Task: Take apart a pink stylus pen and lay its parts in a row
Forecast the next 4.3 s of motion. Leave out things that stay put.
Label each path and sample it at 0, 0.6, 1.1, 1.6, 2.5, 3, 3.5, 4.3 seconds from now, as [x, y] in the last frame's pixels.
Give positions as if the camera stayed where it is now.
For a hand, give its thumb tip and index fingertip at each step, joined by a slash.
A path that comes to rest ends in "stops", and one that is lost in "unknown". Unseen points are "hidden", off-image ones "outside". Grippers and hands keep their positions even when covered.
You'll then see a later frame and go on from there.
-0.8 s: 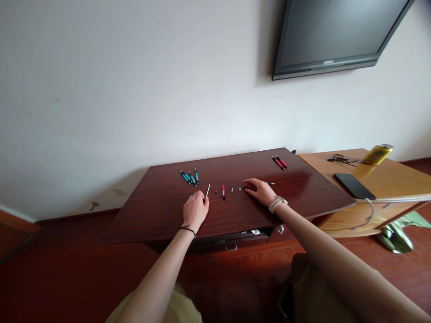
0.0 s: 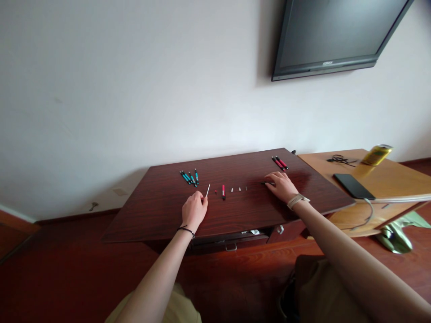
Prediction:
black stylus pen: [269, 182] [252, 184] [224, 197] [230, 203] [230, 200] [229, 201] [228, 203] [227, 204]
left hand: [204, 198]/[202, 201] [208, 197]/[206, 199] [221, 203]/[220, 204] [226, 208]/[223, 209] [225, 196]/[225, 214] [224, 195]/[221, 211] [226, 194]/[225, 207] [225, 194]/[226, 208]
right hand: [267, 183]/[265, 179] [255, 184]/[253, 184] [227, 197]/[225, 197] [229, 190]/[240, 206] [234, 188]/[238, 205] [232, 190]/[236, 206] [230, 190]/[235, 205] [235, 191]/[236, 207]

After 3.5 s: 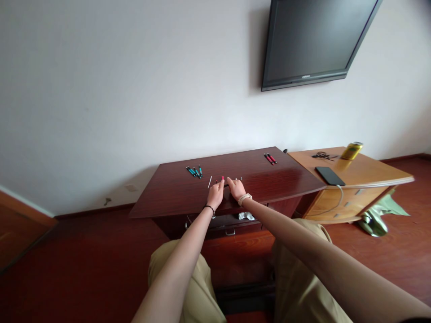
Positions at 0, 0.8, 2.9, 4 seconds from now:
black stylus pen: [226, 186] [225, 186] [218, 184] [199, 176]
left hand: [224, 180]/[224, 191] [223, 179]/[225, 191] [214, 178]/[214, 190] [202, 181]/[200, 183]
right hand: [228, 178]/[231, 189] [231, 178]/[232, 190] [242, 169]/[245, 181] [247, 177]/[245, 177]

